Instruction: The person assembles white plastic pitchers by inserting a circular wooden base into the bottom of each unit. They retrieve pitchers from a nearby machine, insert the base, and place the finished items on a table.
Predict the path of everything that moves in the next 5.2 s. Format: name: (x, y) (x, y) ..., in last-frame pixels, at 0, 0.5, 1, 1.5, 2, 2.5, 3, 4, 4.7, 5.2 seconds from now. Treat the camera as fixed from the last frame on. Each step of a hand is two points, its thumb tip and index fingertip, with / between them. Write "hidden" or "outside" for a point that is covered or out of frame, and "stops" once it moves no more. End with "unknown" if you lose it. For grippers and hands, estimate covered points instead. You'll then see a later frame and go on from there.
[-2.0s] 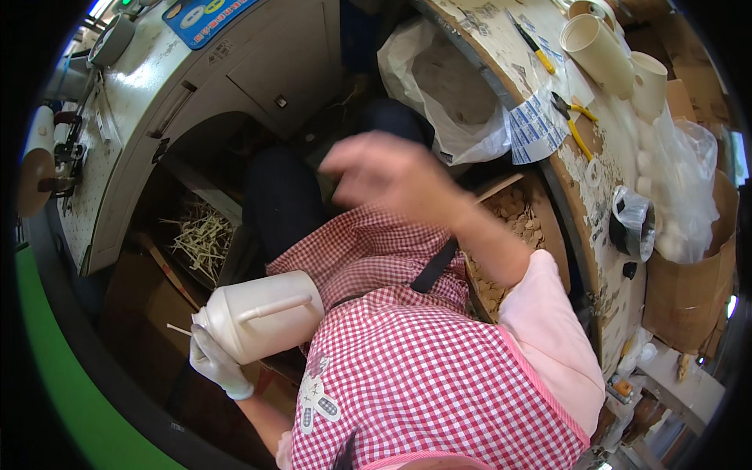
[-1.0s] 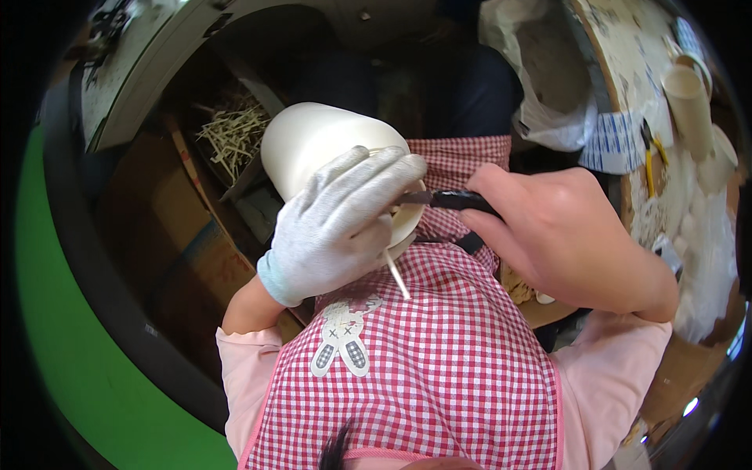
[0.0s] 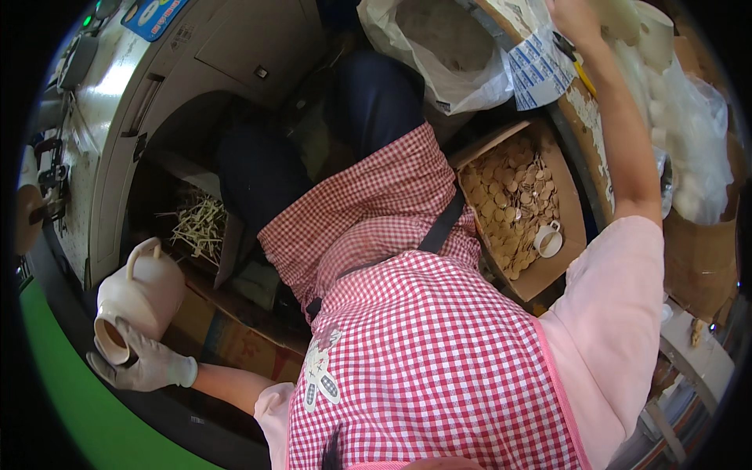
cream plastic pitcher: (139, 300) (218, 221) (272, 202) (280, 203) (256, 176) hidden outside outside stops
yellow and black knife: (497, 89) (544, 9) stops
left hand: (117, 324)/(94, 346) (188, 241)/(114, 219) (298, 225)/(188, 166) (324, 238)/(248, 181) (264, 189)/(178, 111) unknown
right hand: outside (441, 53)/(438, 52) (390, 83)/(356, 57) (312, 243)/(292, 234) (332, 172)/(260, 146) outside outside outside outside outside

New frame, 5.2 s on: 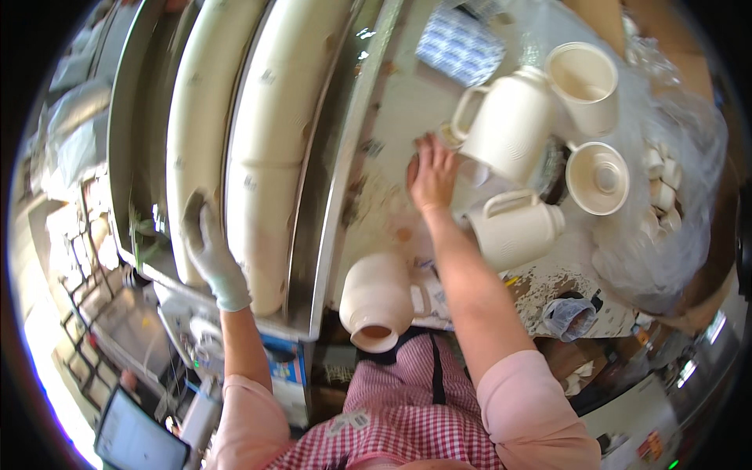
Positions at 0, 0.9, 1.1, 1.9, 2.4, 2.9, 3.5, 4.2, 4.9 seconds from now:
cream plastic pitcher with logo: (252, 429) (252, 429) (252, 429) (252, 429) (252, 429) (253, 427) (246, 289) (262, 247) (255, 267)
row of nested cream pitchers: (273, 141) (276, 129) (280, 94) (233, 186) stops
left hand: (212, 212)/(209, 194) (229, 236)/(234, 232) (235, 205)/(238, 205) (282, 361)/(296, 349) (324, 427)/(331, 420) (352, 445)/(356, 436) (355, 419)/(362, 412) (360, 412)/(367, 406) (365, 405)/(369, 401)
right hand: (416, 158)/(420, 139) (421, 154)/(424, 137) (422, 155)/(424, 138) (436, 138)/(435, 123) (323, 326)/(311, 310) (269, 420)/(248, 411) (285, 279)/(283, 254) (296, 252)/(296, 227) (287, 285)/(287, 250)

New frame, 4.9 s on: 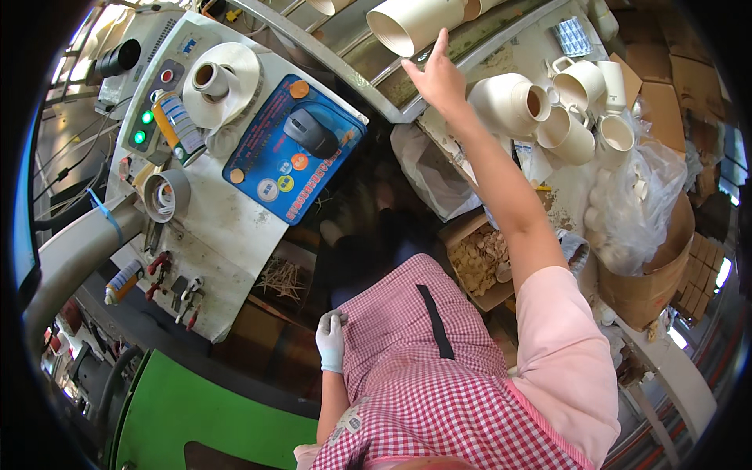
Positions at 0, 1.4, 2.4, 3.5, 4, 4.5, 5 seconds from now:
cream plastic pitcher: (508, 103) (503, 106) (350, 254) (368, 255) (365, 257) (368, 254) (362, 252)
cream plastic pitcher with logo: (414, 20) (414, 42) hidden hidden hidden hidden hidden
round wood-coloured disc: hidden hidden hidden (399, 281) (382, 286) (384, 284) (375, 282)
left hand: (334, 314)/(339, 311) (332, 263)/(325, 258) (356, 296)/(355, 282) (376, 294)/(372, 278) (379, 292)/(374, 279) (380, 291)/(375, 279) (371, 287)/(367, 275)
right hand: (402, 64)/(449, 33) (541, 84)/(551, 74) (483, 220)/(484, 217) (408, 280)/(404, 271) (386, 287)/(387, 281) (387, 285)/(392, 280) (376, 282)/(391, 270)

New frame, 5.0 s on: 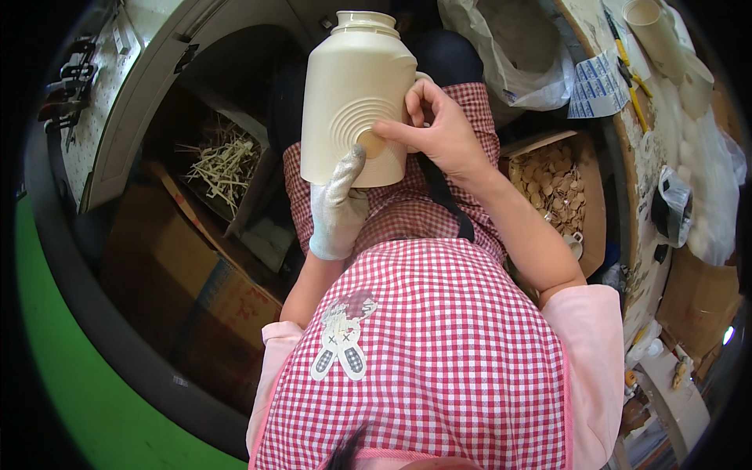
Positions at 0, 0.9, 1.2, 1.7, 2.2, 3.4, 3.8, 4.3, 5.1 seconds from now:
cream plastic pitcher: (358, 103) (353, 100) (352, 100) (364, 91) (352, 105) (350, 105) (350, 102) (377, 86) hidden
yellow and black knife: (616, 38) (616, 38) (616, 38) (597, 52) (564, 77) (489, 182) (488, 137) (480, 58) outside
round wood-coloured disc: (370, 142) (359, 133) (348, 132) (341, 113) (355, 107) (375, 105) (354, 117) (347, 136) hidden
left hand: (358, 158)/(358, 129) (352, 155)/(336, 122) (351, 158)/(349, 130) (346, 119)/(334, 98) (324, 126)/(337, 108) (378, 127)/(384, 131) (338, 141)/(349, 132) (347, 137)/(329, 120) (60, 220)/(56, 211)
right hand: (373, 131)/(413, 115) (359, 125)/(393, 85) (364, 139)/(389, 90) (604, 10)/(608, 7) (549, 21)/(524, 8) (417, 146)/(385, 107) (453, 88)/(433, 63) (449, 21)/(445, 9) outside

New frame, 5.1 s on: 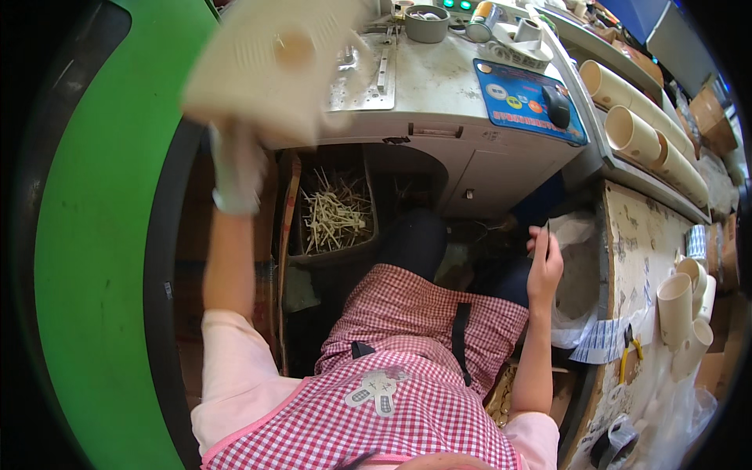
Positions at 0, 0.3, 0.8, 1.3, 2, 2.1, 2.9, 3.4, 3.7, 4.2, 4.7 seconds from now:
cream plastic pitcher: (276, 59) (290, 6) (305, 34) (308, 28) (312, 19) stops
yellow and black knife: (546, 242) (527, 271) (524, 264) (439, 325) (420, 338) (427, 333) (467, 334) (509, 341) (460, 323) (450, 318) (435, 357)
cream plastic pitcher: hidden hidden hidden (234, 392) (246, 377) (238, 342) (460, 285) (443, 308) (425, 311) (393, 285) (389, 283)
thin cream plastic sprue: hidden hidden hidden (201, 387) (200, 319) (201, 310) (462, 227) (389, 319) (395, 335) (416, 361) (397, 361)
left hand: (253, 109)/(246, 94) outside/(262, 5) (283, 16)/(284, 21) (248, 290)/(235, 284) (211, 347)/(209, 344) (219, 320)/(215, 307) (442, 268)/(444, 213) (434, 332)/(433, 306) (407, 331)/(416, 318) (419, 342)/(421, 333) (405, 338)/(399, 332)
right hand: (545, 232)/(534, 231) (522, 263)/(523, 267) (521, 259)/(522, 260) (446, 321)/(439, 310) (418, 322)/(406, 315) (425, 309)/(412, 304) (451, 339)/(448, 332) (516, 335)/(497, 339) (460, 330)/(474, 320) (444, 317)/(450, 335) (409, 339)/(414, 361)

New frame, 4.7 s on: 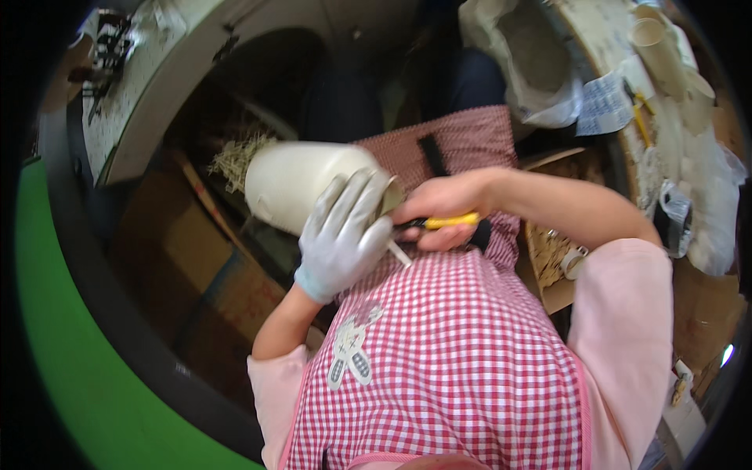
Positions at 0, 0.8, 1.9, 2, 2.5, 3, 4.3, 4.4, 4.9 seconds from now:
yellow and black knife: (432, 222) hidden (610, 37) stops
cream plastic pitcher: (311, 186) (122, 159) (313, 45) (315, 81) (337, 146) (340, 138) (303, 112) (308, 121) (332, 95)
translucent sealing ring: hidden hidden (536, 64) (512, 67) (338, 144) hidden hidden hidden hidden
left hand: (386, 223)/(373, 224) (128, 221)/(99, 243) (325, 168)/(226, 110) (354, 159)/(254, 88) (391, 177)/(296, 90) (396, 176)/(335, 99) (307, 166)/(310, 128) (320, 170)/(321, 133) (322, 164)/(326, 133)
right hand: (392, 220)/(414, 241) (606, 16)/(608, 12) (538, 60)/(535, 54) (534, 73)/(524, 64) (393, 174)/(340, 139) (381, 175)/(358, 161) outside outside unknown

